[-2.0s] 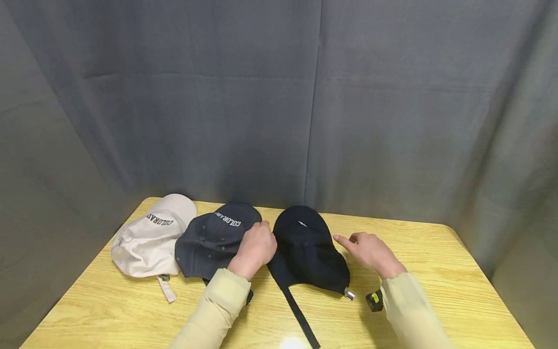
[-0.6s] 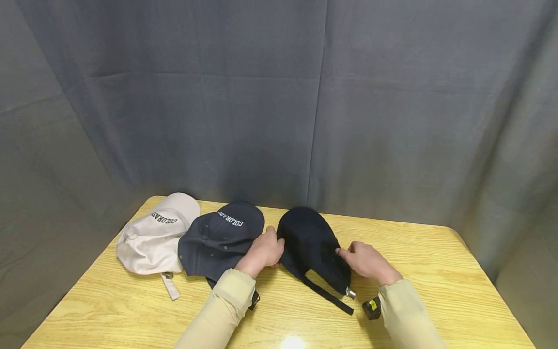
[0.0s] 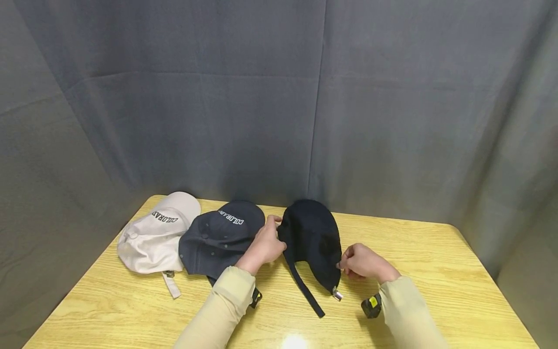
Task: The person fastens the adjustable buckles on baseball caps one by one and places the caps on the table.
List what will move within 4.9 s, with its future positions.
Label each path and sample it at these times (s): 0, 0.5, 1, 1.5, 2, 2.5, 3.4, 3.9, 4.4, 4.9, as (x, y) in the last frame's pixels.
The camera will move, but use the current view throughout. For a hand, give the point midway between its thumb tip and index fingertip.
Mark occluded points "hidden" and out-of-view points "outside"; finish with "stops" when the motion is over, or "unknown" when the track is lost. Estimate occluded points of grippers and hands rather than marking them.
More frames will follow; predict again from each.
black baseball cap with small white logo: (310, 238) (308, 245) (307, 244) (305, 219) (304, 212) (304, 204) (310, 200) (317, 198) stops
left hand: (283, 230) (272, 232) (277, 242) (288, 217) (294, 219) (297, 219) (301, 211) (298, 201) stops
right hand: (340, 263) (327, 254) (327, 252) (327, 235) (327, 227) (332, 220) (342, 211) (353, 207) (348, 213) (344, 214)

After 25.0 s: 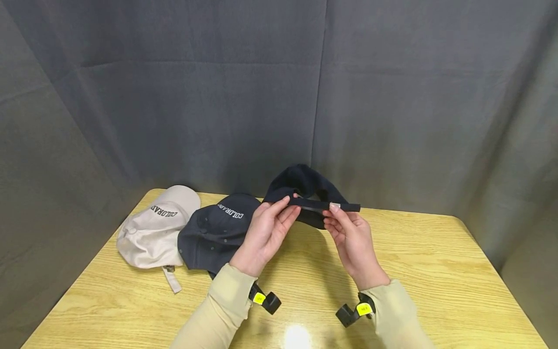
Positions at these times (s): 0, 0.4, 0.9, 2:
left hand: (289, 195) (287, 195) (288, 195) (279, 183)

